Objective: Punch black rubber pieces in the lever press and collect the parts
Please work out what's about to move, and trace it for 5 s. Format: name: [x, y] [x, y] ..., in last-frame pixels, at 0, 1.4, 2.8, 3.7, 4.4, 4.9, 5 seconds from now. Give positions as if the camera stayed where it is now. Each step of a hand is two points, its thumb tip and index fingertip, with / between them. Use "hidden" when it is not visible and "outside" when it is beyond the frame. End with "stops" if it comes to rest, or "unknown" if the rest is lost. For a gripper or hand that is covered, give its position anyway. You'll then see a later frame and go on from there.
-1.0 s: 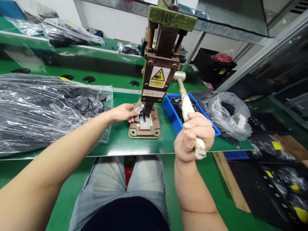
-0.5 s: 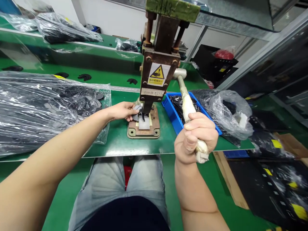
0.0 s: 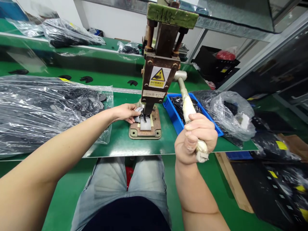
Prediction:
tape-wrapped press lever: [189, 110] [261, 43] stops
black crescent rubber piece: [144, 118] [144, 139] [145, 145] hidden hidden hidden hidden
black crescent rubber piece: [138, 114] [128, 142] [137, 145] hidden hidden hidden hidden
left hand: [145, 115]/[138, 113] [138, 143]/[128, 142] [142, 153]/[140, 149] [137, 154]/[135, 155] [138, 158]/[135, 156] stops
right hand: [193, 135]/[189, 137] [136, 143]/[137, 140] [151, 149]/[147, 146] [175, 83]/[174, 81] [191, 127]/[191, 124] [194, 125]/[194, 124] [199, 121]/[198, 120]

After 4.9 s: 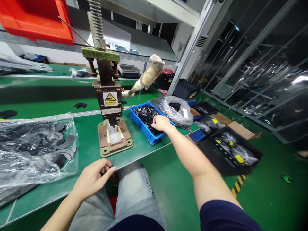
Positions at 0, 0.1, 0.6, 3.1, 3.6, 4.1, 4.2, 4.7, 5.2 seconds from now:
tape-wrapped press lever: [146, 79] [146, 79] [146, 79] [146, 79] [142, 99] [139, 114] stops
small black plastic clip: hidden [155, 120] [127, 157] [111, 128] stops
black crescent rubber piece: hidden hidden hidden hidden hidden hidden hidden [66, 136] [74, 138]
left hand: [114, 169]/[111, 170] [114, 169]/[111, 170] [117, 169]/[118, 158] [108, 131]/[112, 130] [108, 133]/[113, 130] [101, 134]/[105, 129] [89, 134]/[91, 128] [73, 141]/[70, 138] [80, 141]/[75, 140]
right hand: [154, 124]/[154, 123] [156, 120]/[156, 119] [131, 149]/[130, 151] unknown

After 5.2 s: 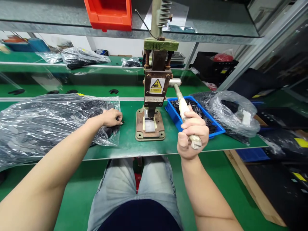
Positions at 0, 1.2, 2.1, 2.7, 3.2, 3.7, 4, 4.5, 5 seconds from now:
tape-wrapped press lever: [184, 109] [183, 110] [184, 109] [184, 109] [185, 109] [185, 110] [184, 109] [184, 109] [204, 86]
black crescent rubber piece: [119, 119] [145, 119] [148, 120] stops
black crescent rubber piece: hidden hidden hidden [114, 116] [118, 114] [129, 115] [141, 118] stops
left hand: [122, 124]/[119, 121] [148, 117]/[144, 118] [140, 115]/[139, 114] [118, 121]/[112, 117] [121, 117]/[116, 118] [131, 114]/[127, 118] [145, 118]/[140, 120] [147, 119]/[141, 120] [148, 118]/[141, 121]
right hand: [179, 133]/[184, 133] [179, 132]/[184, 133] [179, 133]/[185, 133] [180, 132]/[185, 132] [180, 132]/[185, 132] [179, 132]/[186, 132] [180, 132]/[186, 133] [180, 131]/[186, 132] [205, 98]/[219, 75]

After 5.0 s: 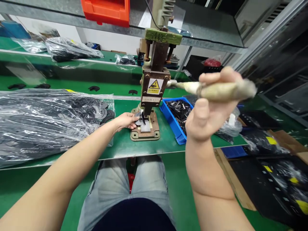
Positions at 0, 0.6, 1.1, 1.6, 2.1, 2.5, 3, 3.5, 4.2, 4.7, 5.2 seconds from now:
tape-wrapped press lever: [200, 89] [211, 66] stops
black crescent rubber piece: [143, 119] [141, 142] [142, 147] [141, 142] [143, 145] [145, 145] [145, 149] hidden hidden hidden hidden
black crescent rubber piece: [138, 118] [132, 140] [135, 145] [134, 141] [138, 145] [140, 146] [142, 148] hidden hidden hidden hidden
small black plastic clip: hidden hidden hidden hidden hidden hidden hidden hidden hidden [185, 117] [192, 110]
left hand: [143, 118]/[136, 120] [138, 140]/[129, 144] [142, 143]/[133, 147] [138, 143]/[132, 143] [140, 143]/[129, 150] [144, 144]/[132, 151] [147, 150]/[140, 150] [141, 146]/[136, 150] [141, 149]/[137, 151] [141, 149]/[137, 151] [140, 146]/[136, 149]
right hand: [203, 101]/[215, 80] [140, 143]/[137, 138] [144, 148]/[141, 145] [143, 147]/[142, 145] [143, 150]/[141, 147] [144, 151]/[141, 149] [151, 149]/[149, 148] [173, 93]/[172, 92] [183, 127]/[183, 120] [180, 119]/[182, 119] [187, 113]/[186, 111]

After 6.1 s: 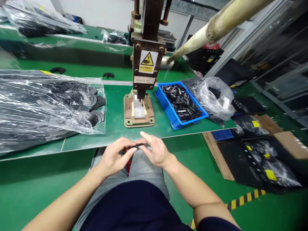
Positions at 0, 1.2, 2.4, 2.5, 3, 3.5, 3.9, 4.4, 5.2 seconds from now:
tape-wrapped press lever: [214, 29] [203, 54] [179, 90] [179, 90] [180, 90] [180, 90] [179, 89] stops
small black plastic clip: [138, 146] [140, 104] [140, 104] [140, 104] [140, 104] [140, 104] hidden hidden hidden
black crescent rubber piece: hidden hidden [104, 101] [105, 101] [134, 102] [136, 104] [138, 103] stops
black crescent rubber piece: hidden hidden hidden hidden hidden hidden hidden [106, 100] [124, 101]
left hand: [134, 149]/[136, 146] [134, 106]/[138, 106] [103, 108]/[100, 104] [105, 104]/[100, 103] [138, 101]/[132, 104] [139, 104]/[136, 104] [135, 102]/[134, 101] [102, 104]/[109, 99] [128, 98]/[124, 99]
right hand: [141, 148]/[141, 132] [243, 25]/[213, 38] [174, 115]/[177, 115] stops

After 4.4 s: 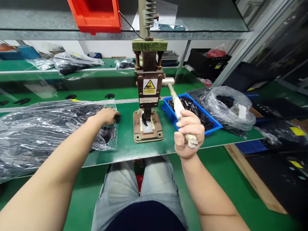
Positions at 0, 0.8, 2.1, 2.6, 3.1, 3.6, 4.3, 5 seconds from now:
tape-wrapped press lever: [179, 108] [177, 108] [177, 108] [178, 108] [207, 56] stops
black crescent rubber piece: [144, 119] [144, 119] [144, 119] [144, 119] [142, 120] [141, 140] [147, 146] hidden
black crescent rubber piece: [117, 117] [132, 118] [139, 119] [139, 119] [136, 122] [133, 141] [143, 144] hidden
left hand: [114, 121]/[119, 116] [136, 116]/[132, 117] [144, 119]/[138, 121] [144, 119]/[137, 120] [142, 118]/[134, 122] [137, 136]/[131, 137] [147, 140]/[140, 141] [144, 145]/[139, 149]
right hand: [175, 133]/[180, 132] [174, 133]/[181, 132] [175, 132]/[181, 132] [176, 132]/[181, 132] [191, 93]/[204, 70] [143, 143]/[143, 141] [150, 148]/[148, 145] [177, 96]/[174, 97]

